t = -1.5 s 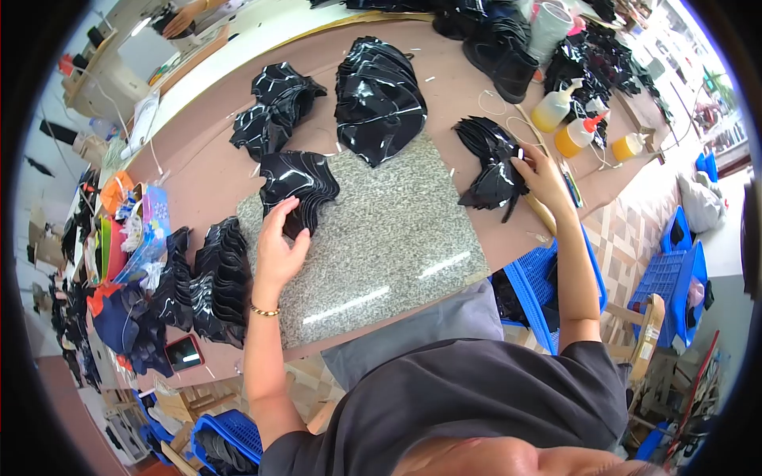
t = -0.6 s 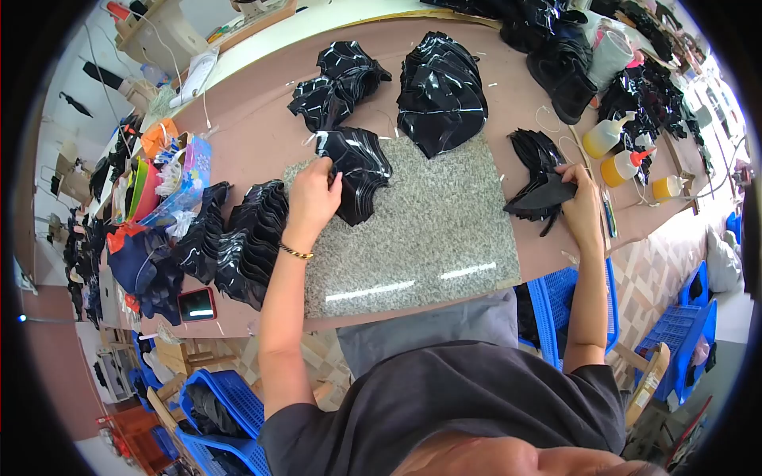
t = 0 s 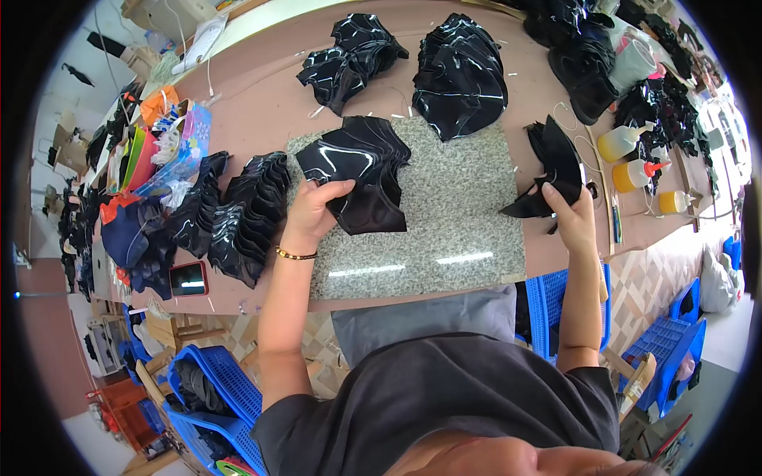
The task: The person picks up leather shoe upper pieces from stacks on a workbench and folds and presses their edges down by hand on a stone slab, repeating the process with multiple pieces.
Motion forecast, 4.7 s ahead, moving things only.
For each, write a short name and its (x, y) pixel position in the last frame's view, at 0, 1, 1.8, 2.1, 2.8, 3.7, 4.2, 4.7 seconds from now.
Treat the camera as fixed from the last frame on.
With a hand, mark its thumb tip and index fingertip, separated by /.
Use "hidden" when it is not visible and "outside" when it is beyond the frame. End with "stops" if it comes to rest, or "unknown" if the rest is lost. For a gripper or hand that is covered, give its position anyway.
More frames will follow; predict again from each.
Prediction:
glossy black leather shoe panel: (354, 184) (416, 247) (409, 253) (409, 253) (410, 250) (408, 246) (416, 274) (417, 282)
curved black leather strip: (562, 167) (473, 235) (460, 249) (460, 250) (458, 247) (458, 248) (447, 235) (438, 239)
left hand: (351, 187)/(356, 157) (424, 287)/(435, 258) (428, 291)/(438, 267) (427, 291)/(438, 267) (427, 290)/(437, 268) (430, 293)/(439, 265) (399, 249)/(369, 214) (409, 242)/(405, 220)
right hand: (540, 188)/(537, 179) (463, 245)/(456, 228) (451, 256)/(454, 239) (452, 255)/(454, 240) (458, 250)/(462, 235) (453, 239)/(448, 229) (440, 235)/(431, 216) (431, 230)/(434, 228)

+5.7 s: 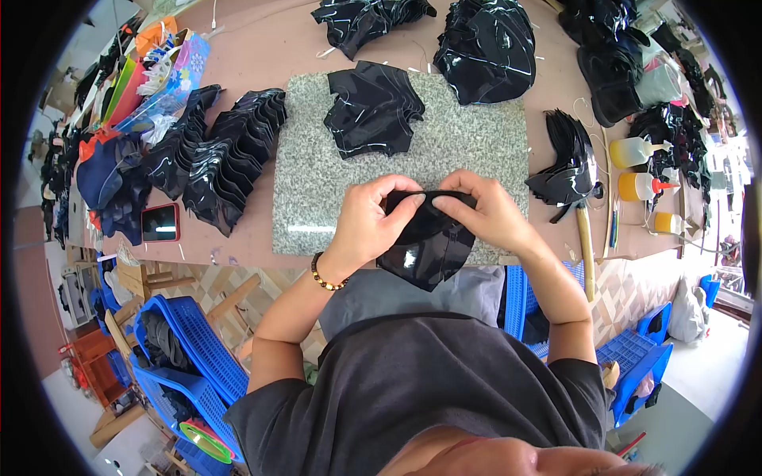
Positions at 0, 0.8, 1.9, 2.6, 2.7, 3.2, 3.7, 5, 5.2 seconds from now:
glossy black leather shoe panel: (418, 252) (428, 246) (410, 224) (408, 228) (408, 228) (404, 230) (405, 230) (425, 219) (457, 196)
curved black leather strip: (443, 213) (451, 192) (448, 187) (451, 188) (451, 188) (452, 188) (454, 189) (454, 182) (440, 218)
left hand: (417, 202)/(415, 191) (419, 190)/(408, 184) (426, 266)/(441, 241) (420, 271)/(431, 255) (421, 271)/(432, 255) (428, 269)/(435, 257) (435, 268)/(441, 259) (413, 202)/(426, 152) (413, 223)/(441, 189)
right hand: (437, 204)/(440, 198) (447, 207)/(442, 172) (471, 247)/(462, 227) (467, 259)/(456, 234) (465, 260)/(455, 234) (458, 267)/(454, 234) (455, 275)/(452, 240) (463, 208)/(459, 197) (472, 227)/(463, 194)

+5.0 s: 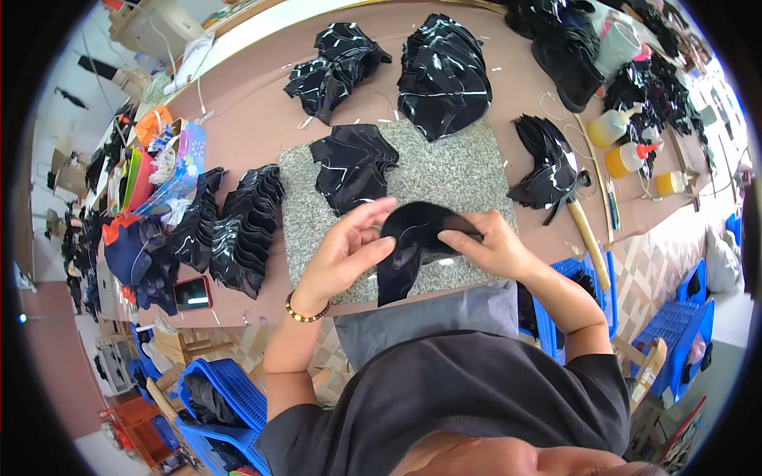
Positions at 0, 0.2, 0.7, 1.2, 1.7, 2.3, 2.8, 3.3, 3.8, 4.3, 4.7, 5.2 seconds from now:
glossy black leather shoe panel: (405, 256) (425, 230) (419, 221) (400, 221) (437, 98) stops
curved black leather strip: (426, 218) (418, 253) (423, 279) (406, 261) (480, 83) (476, 86) (467, 85) stops
glossy black leather shoe panel: (352, 173) (352, 173) (352, 173) (352, 173) (352, 173) (351, 167) (317, 199) (419, 247) (425, 245) (425, 246) (425, 249) (418, 251)
curved black leather strip: (551, 173) (551, 173) (551, 173) (551, 173) (551, 173) (551, 173) (551, 172) (550, 172) (549, 169) (566, 158) (530, 205) (469, 240)
left hand: (392, 244)/(396, 198) (398, 261)/(414, 227) (416, 289)/(412, 242) (347, 261)/(366, 228) (328, 205)/(309, 175) (341, 177)/(320, 153) (307, 209)/(278, 172) (410, 254)/(407, 221) (439, 279)/(433, 247) (424, 288)/(435, 248) (420, 284)/(438, 253) (444, 306)/(440, 259)
right hand: (441, 238)/(439, 229) (452, 253)/(434, 227) (453, 261)/(433, 230) (455, 249)/(438, 216) (466, 126)/(446, 143) (434, 148)/(434, 113) (517, 151)/(530, 125) (558, 163)/(576, 146) (555, 162)/(578, 142) (558, 162)/(572, 147) (528, 185)/(522, 170) (460, 249)/(458, 229)

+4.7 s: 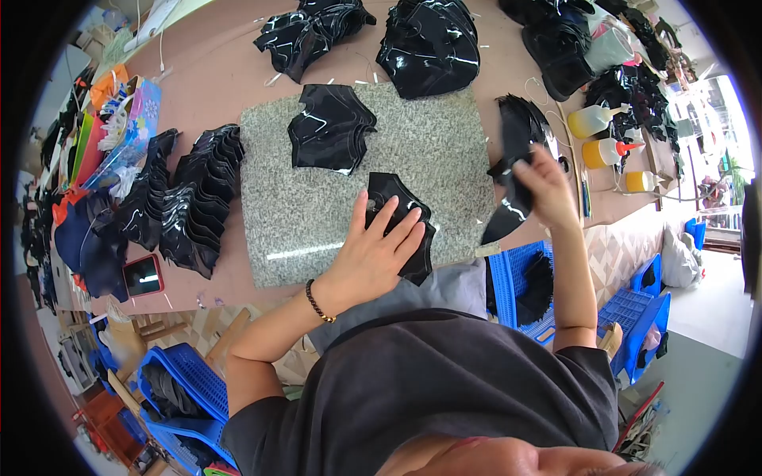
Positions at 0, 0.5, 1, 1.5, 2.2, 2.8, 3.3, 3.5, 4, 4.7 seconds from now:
glossy black leather shoe panel: (399, 223) (390, 224) (386, 225) (386, 225) (387, 225) (393, 231) (399, 254) (400, 258) stops
curved black leather strip: (514, 184) (445, 215) (441, 216) (440, 215) (437, 215) (427, 203) (414, 208) (409, 210) (408, 213) (409, 205)
left hand: (395, 261)/(416, 228) (420, 285)/(418, 235) (434, 295)/(415, 232) (434, 282)/(418, 229) (431, 281)/(420, 228) (428, 283)/(416, 232) (390, 211)/(382, 174) (394, 221)/(392, 189) (396, 226)/(392, 205) (381, 203)/(379, 200)
right hand: (516, 164)/(510, 149) (437, 225)/(435, 203) (431, 221)/(431, 202) (432, 221)/(432, 203) (436, 217)/(439, 201) (426, 210)/(414, 180) (415, 205)/(413, 197) (412, 205)/(415, 200) (409, 211)/(410, 204) (411, 220)/(405, 201)

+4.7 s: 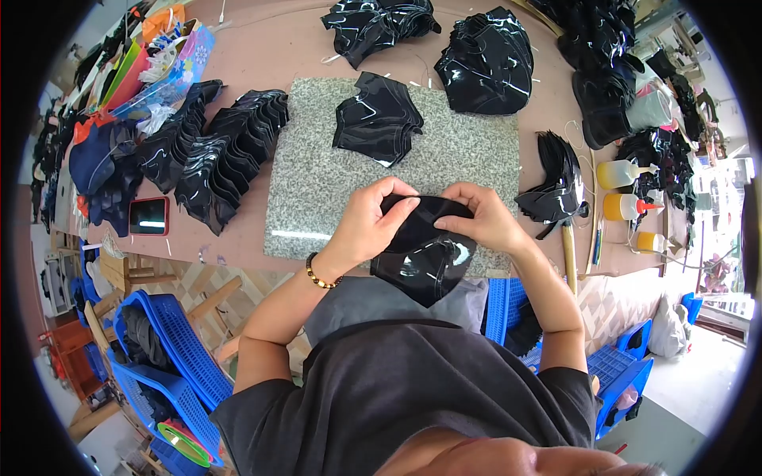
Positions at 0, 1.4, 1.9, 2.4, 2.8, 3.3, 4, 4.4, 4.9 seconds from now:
glossy black leather shoe panel: (420, 262) (402, 236) (401, 236) (394, 247) (393, 246) (394, 247) (389, 251) (398, 234) (405, 228)
curved black leather strip: (438, 211) (425, 196) (425, 195) (427, 199) (429, 199) (431, 200) (430, 202) (427, 194) (443, 200)
left hand: (414, 202)/(412, 199) (421, 277)/(433, 249) (421, 272)/(428, 249) (421, 284)/(424, 260) (422, 283)/(426, 260) (422, 282)/(427, 262) (420, 277)/(427, 264) (425, 271)/(435, 257) (390, 196)/(400, 183)
right hand: (436, 225)/(435, 206) (460, 247)/(449, 228) (456, 250)/(447, 232) (456, 263)/(444, 238) (457, 267)/(448, 245) (456, 272)/(449, 252) (443, 291)/(439, 263) (442, 277)/(442, 244) (442, 233)/(440, 211)

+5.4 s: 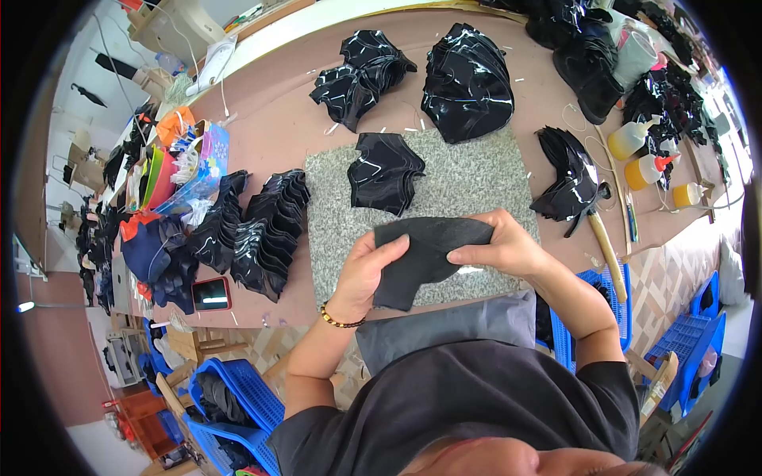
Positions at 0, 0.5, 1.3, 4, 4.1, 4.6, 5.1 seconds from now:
glossy black leather shoe panel: (411, 264) (413, 262) (377, 217) (459, 83) stops
curved black leather strip: (441, 228) (426, 209) (420, 178) (516, 83) stops
left hand: (404, 238)/(418, 230) (388, 222)/(394, 213) (322, 229)/(361, 192) unknown
right hand: (447, 259)/(438, 239) (440, 243)/(433, 230) (496, 188)/(491, 165) unknown

